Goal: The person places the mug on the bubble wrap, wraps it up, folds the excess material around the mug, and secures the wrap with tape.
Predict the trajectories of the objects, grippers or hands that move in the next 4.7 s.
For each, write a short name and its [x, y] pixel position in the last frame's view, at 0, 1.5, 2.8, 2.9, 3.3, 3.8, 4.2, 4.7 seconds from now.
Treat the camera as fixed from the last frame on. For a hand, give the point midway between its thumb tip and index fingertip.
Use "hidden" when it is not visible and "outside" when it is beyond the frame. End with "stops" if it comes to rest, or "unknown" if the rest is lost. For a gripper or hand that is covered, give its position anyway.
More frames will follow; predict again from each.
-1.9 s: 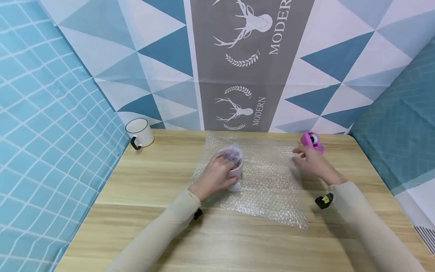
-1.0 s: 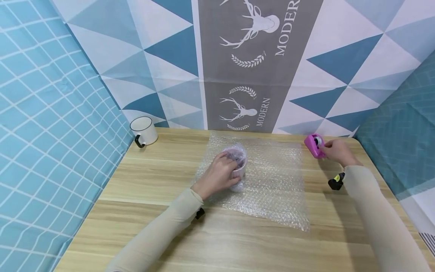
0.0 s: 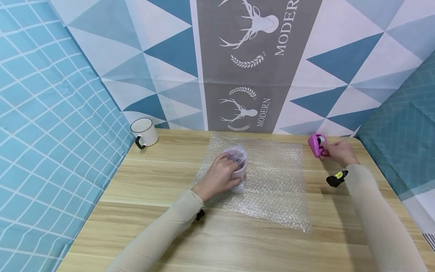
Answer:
pink tape dispenser: [317, 145] [327, 143] [319, 144] stops
right hand: [323, 148] [316, 150] [319, 156] [319, 156] [321, 157] [296, 157] [254, 175] [240, 187]

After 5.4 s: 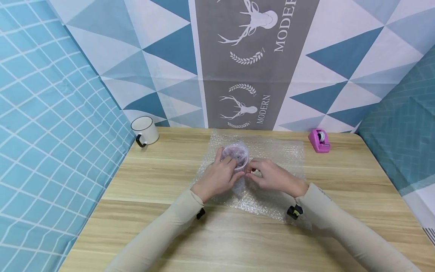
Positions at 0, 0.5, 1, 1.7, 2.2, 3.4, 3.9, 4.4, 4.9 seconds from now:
left hand: [236, 170] [237, 170] [238, 170] [238, 171] [228, 158] [224, 169] [213, 163] [216, 151] [216, 158]
right hand: [243, 177] [243, 172] [242, 167] [242, 166] [242, 167] [237, 167] [240, 166] [240, 165] [241, 160]

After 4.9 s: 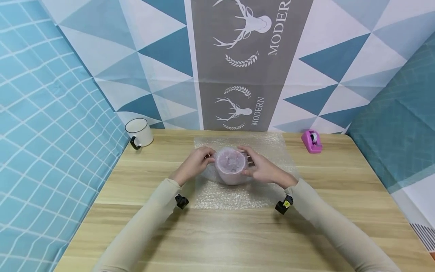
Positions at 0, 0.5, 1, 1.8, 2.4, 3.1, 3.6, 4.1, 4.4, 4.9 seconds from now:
pink mug in bubble wrap: [231, 165] [233, 166] [233, 167] [216, 155] [190, 141] [174, 133] stops
clear bubble wrap sheet: [244, 176] [244, 176] [244, 176] [244, 176] [244, 176] [244, 176] [246, 171] [247, 168] stops
left hand: [212, 160] [211, 161] [209, 170] [193, 157] [171, 148] [155, 139] [158, 136] [153, 135] [156, 140] [134, 121]
right hand: [237, 161] [240, 161] [241, 161] [248, 160] [250, 180] [250, 180] unknown

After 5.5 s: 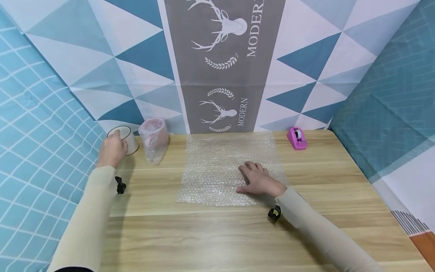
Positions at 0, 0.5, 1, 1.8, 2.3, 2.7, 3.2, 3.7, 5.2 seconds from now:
white mug with black handle: [125, 140] [125, 144] [125, 151] [157, 142] [205, 160] [216, 162] [219, 163] [220, 163] [223, 164]
clear bubble wrap sheet: [231, 168] [231, 168] [231, 168] [229, 169] [227, 174] [225, 179] stops
left hand: [113, 135] [119, 145] [116, 156] [150, 150] [198, 167] [208, 170] [217, 169] [222, 170] [221, 159]

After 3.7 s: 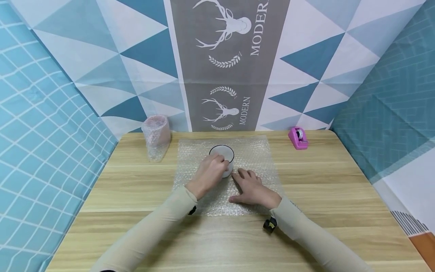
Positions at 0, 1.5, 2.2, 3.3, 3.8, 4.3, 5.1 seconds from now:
left hand: [223, 168] [223, 156] [185, 146] [180, 139] [188, 141] [201, 154] [220, 167]
right hand: [226, 187] [230, 188] [249, 190] stops

